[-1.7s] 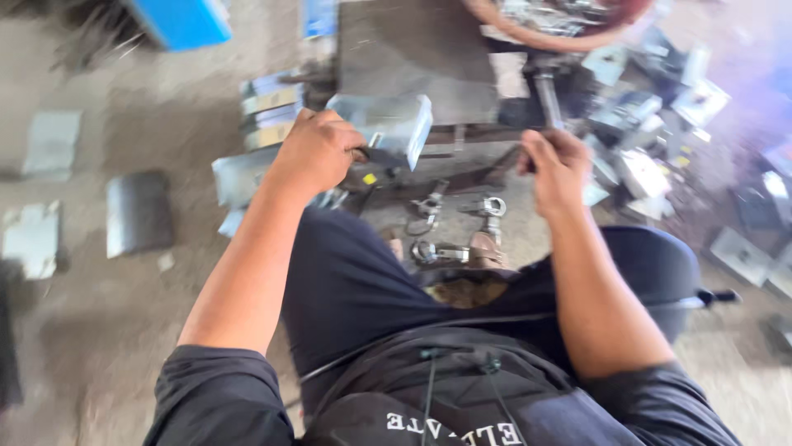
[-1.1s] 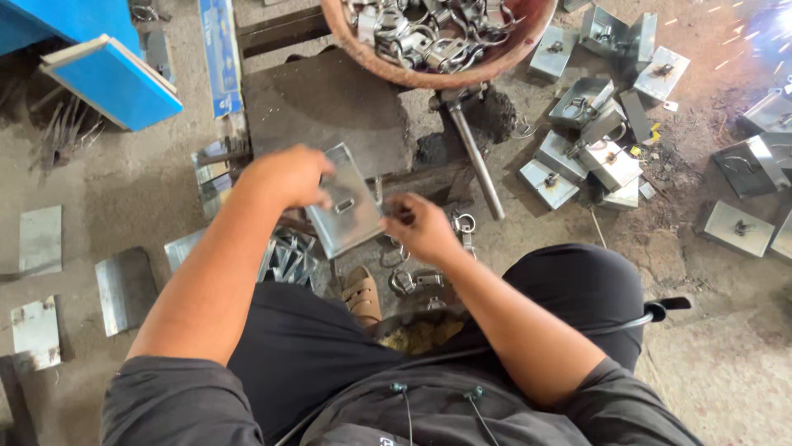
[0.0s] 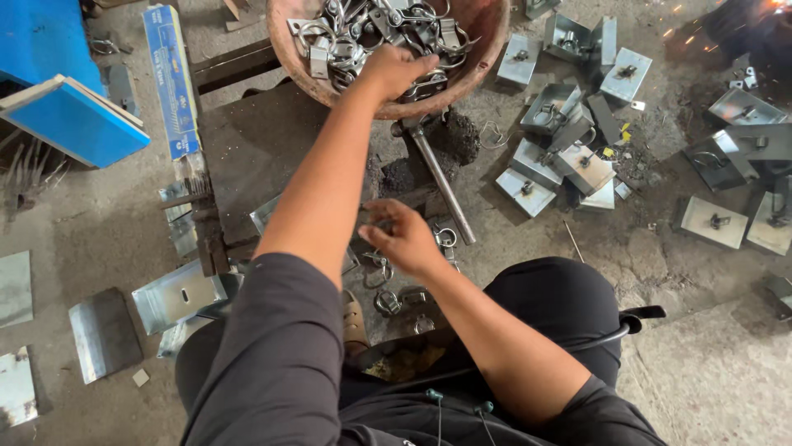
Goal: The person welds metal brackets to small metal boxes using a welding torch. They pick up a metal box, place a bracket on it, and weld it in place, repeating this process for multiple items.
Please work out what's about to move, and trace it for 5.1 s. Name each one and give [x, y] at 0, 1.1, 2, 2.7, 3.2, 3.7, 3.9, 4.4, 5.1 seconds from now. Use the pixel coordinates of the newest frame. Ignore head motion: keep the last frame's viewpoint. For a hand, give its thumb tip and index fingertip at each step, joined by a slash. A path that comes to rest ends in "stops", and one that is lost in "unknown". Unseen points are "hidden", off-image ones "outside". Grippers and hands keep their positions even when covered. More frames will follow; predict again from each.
shallow slotted metal box: [267, 218] [267, 218] [267, 218] [267, 218] [267, 218] [267, 218] [267, 218] [307, 217] [259, 194]
metal latch bracket with ring: [418, 72] [360, 252] [333, 246] [297, 216] [295, 214] [297, 208] [303, 210] [309, 194] [266, 176]
steel-handled hammer: [436, 173] [436, 173] [436, 173] [434, 150] [383, 172] [392, 232] [350, 244] [361, 240] [431, 156]
left hand: [439, 69]/[413, 72] [364, 260]/[353, 247] [317, 248]/[331, 238] [278, 188]/[278, 186] [281, 190]/[276, 191] [284, 188]/[284, 188] [290, 189]/[287, 190] [283, 185]/[275, 182] [303, 226]/[291, 221]
right hand: [365, 230]/[367, 208] [374, 231]/[355, 211] [361, 268]/[361, 214] [456, 194]/[456, 162] [409, 230]/[415, 215] [418, 298]/[430, 270] [383, 296]/[390, 275] [397, 264]/[409, 257] [454, 197]/[456, 167]

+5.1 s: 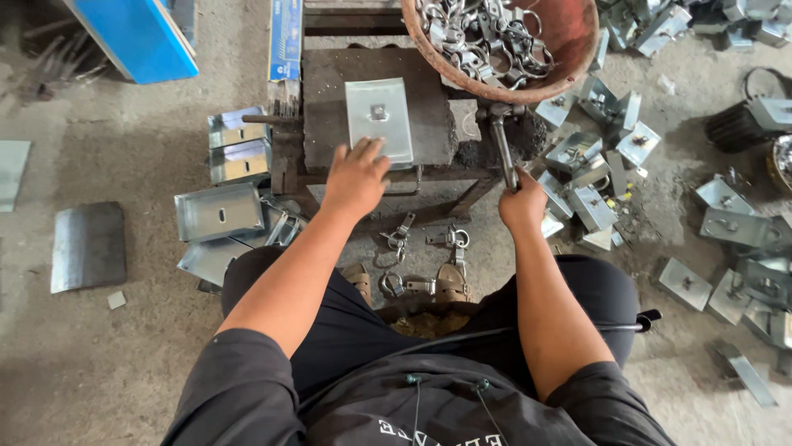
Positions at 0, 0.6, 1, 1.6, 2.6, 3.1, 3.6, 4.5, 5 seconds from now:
shallow slotted metal box: [379, 123] [391, 126] [397, 129] [403, 125] stops
metal latch bracket with ring: [377, 114] [389, 118] [388, 116] [396, 112] stops
welding electrode holder with cable: [647, 318] [647, 311] [646, 305] [537, 192] [495, 182] [494, 181] [493, 182] [505, 180] [494, 181]
left hand: [392, 168]/[384, 160] [379, 115]/[381, 109] [385, 117]/[379, 108] [390, 106]/[390, 99] [391, 106]/[390, 102] [391, 107]/[390, 103] [391, 107]/[390, 103] [389, 107]/[389, 103] [384, 109]/[384, 107]
right hand: [508, 189]/[516, 164] [633, 270]/[661, 277] [666, 286]/[647, 293] [526, 180]/[546, 172] [456, 202]/[485, 184] [454, 201]/[483, 186] [453, 202]/[482, 188] [465, 195]/[493, 173] [454, 200]/[482, 182]

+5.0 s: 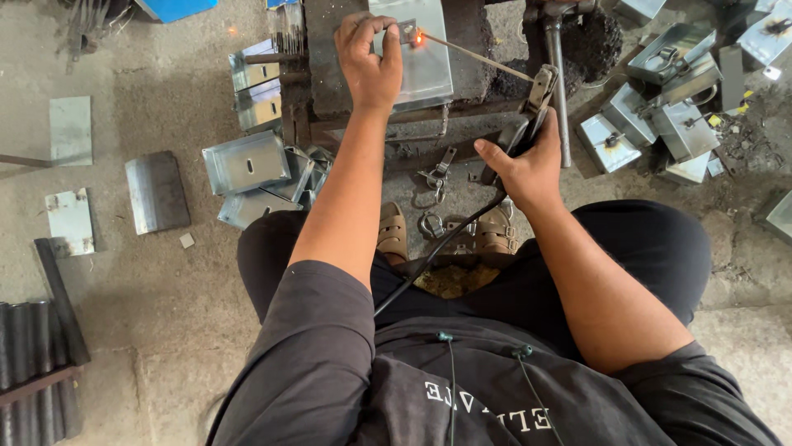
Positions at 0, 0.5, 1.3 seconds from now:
welding electrode holder with cable: [526, 120] [521, 121] [564, 113]
left hand: [394, 28]/[393, 25] [392, 30]/[389, 30] [357, 43]/[340, 25]
right hand: [478, 144]/[517, 117] [477, 143]/[515, 124] [528, 107]/[569, 84]

